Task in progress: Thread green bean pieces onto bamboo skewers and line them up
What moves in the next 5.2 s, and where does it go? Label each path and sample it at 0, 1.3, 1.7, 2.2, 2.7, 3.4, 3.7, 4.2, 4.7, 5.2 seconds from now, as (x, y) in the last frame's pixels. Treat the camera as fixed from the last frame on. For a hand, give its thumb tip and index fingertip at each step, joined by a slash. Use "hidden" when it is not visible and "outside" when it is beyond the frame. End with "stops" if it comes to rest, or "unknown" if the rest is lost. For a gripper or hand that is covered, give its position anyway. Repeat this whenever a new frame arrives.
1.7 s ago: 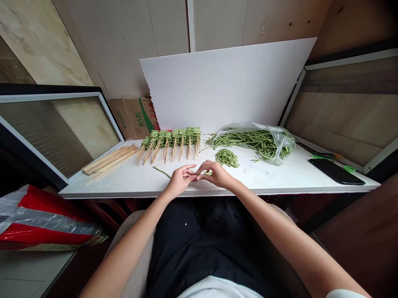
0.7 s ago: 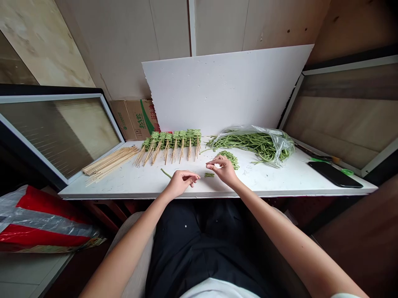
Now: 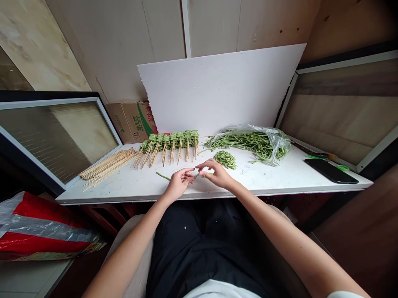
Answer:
left hand: (196, 177)/(195, 170) (196, 176)/(196, 183) (193, 173)/(193, 176) (194, 175)/(196, 172) (195, 176)/(191, 170) (196, 179)/(195, 179) (194, 177)/(193, 178) (194, 177)/(195, 172) (197, 181)/(192, 170) (195, 177)/(194, 176)
right hand: (198, 172)/(195, 169) (199, 173)/(193, 177) (202, 164)/(202, 164) (207, 168)/(208, 171) (194, 176)/(192, 174) (196, 175)/(193, 178) (198, 169)/(198, 172) (206, 166)/(208, 167) (194, 178)/(193, 176) (194, 177)/(192, 176)

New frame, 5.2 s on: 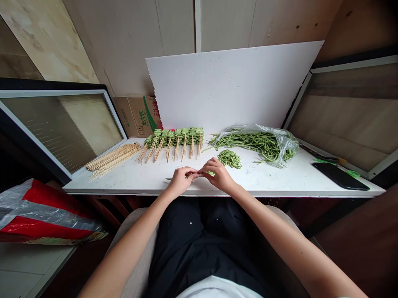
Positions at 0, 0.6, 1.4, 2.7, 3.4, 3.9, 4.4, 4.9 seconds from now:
long green bean: (185, 176) (186, 175) (193, 173) (187, 173) (192, 177) stops
right hand: (199, 174)/(197, 173) (207, 163)/(205, 166) (199, 175)/(198, 173) (211, 163)/(212, 166) (199, 177)/(197, 175) (200, 172)/(197, 175) (199, 172)/(199, 171) (201, 171)/(200, 175)

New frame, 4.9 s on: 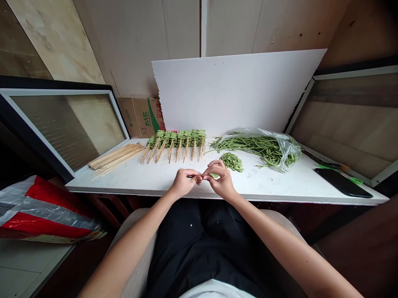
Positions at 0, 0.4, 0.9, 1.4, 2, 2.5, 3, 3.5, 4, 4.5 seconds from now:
long green bean: (195, 176) (192, 175) (198, 180) (194, 183) (200, 177) (201, 177) (198, 177) (203, 174) (209, 166) (213, 162)
left hand: (203, 176)/(202, 181) (204, 173)/(201, 179) (197, 168)/(196, 172) (201, 171)/(202, 169) (203, 176)/(202, 179) (205, 174)/(204, 179) (199, 171)/(199, 173) (203, 173)/(202, 173) (136, 164)/(136, 164) (110, 172)/(110, 174)
right hand: (203, 173)/(203, 177) (209, 166)/(209, 168) (213, 169)/(215, 171) (200, 176)/(196, 175) (203, 174)/(201, 176) (205, 170)/(205, 172) (214, 169)/(215, 171) (202, 176)/(203, 175) (209, 169)/(211, 171) (212, 164)/(215, 165)

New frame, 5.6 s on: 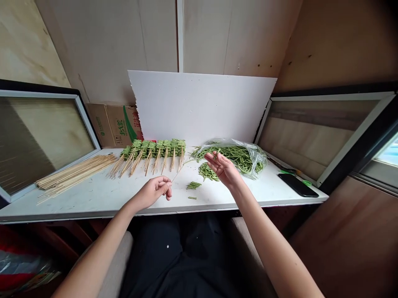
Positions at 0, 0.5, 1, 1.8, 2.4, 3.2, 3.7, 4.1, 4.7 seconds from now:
long green bean: (211, 155) (211, 156) (211, 156) (210, 156) (207, 158) (207, 161) (211, 157) (211, 158) (204, 160)
bamboo skewer: (178, 173) (185, 177) (186, 177) (184, 176) (182, 178) (182, 175) (185, 174) (185, 173) (183, 177)
left hand: (173, 183)/(171, 186) (174, 192)/(171, 194) (172, 191)/(170, 194) (170, 190)/(168, 193) (169, 191)/(166, 192) (165, 186)/(164, 187) (167, 187)/(167, 190) (167, 186)/(167, 190) (169, 188)/(168, 195)
right hand: (217, 153)/(214, 153) (214, 155)/(209, 154) (213, 156)/(208, 157) (212, 157)/(206, 157) (210, 159)/(205, 161) (209, 161)/(205, 162) (210, 157)/(209, 158) (210, 157)/(209, 157) (205, 161)/(204, 161)

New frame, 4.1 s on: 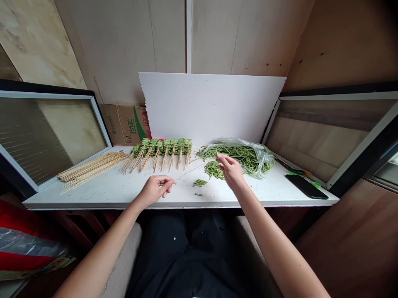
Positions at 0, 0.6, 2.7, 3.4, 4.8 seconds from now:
long green bean: (218, 156) (211, 159) hidden (195, 169) (193, 172)
short green bean piece: (198, 195) (198, 195) (198, 195) (198, 195) (215, 159)
left hand: (176, 182)/(175, 186) (177, 184)/(175, 191) (175, 183)/(178, 188) (188, 187)/(186, 190) (176, 182)/(178, 185)

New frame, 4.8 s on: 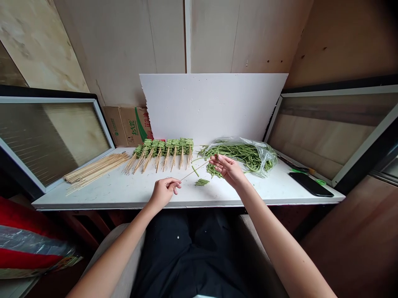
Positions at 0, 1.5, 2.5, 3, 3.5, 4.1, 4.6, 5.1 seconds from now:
long green bean: (195, 171) (193, 171) (194, 172) (193, 173) (192, 171) (187, 168) stops
bamboo skewer: (193, 171) (190, 172) (189, 175) (187, 176) (185, 175) (180, 171) stops
short green bean piece: (216, 158) (207, 161) (200, 168) (196, 173) (195, 172) (188, 167) stops
left hand: (178, 182)/(180, 184) (170, 182)/(177, 182) (172, 182)/(179, 185) (169, 182)/(178, 183) (167, 181)/(176, 182) stops
right hand: (219, 156)/(215, 157) (212, 161)/(211, 161) (199, 172)/(202, 173) (195, 175)/(197, 176) (193, 176)/(196, 173) (205, 181)/(204, 180) (209, 178)/(205, 175) (210, 180)/(205, 176)

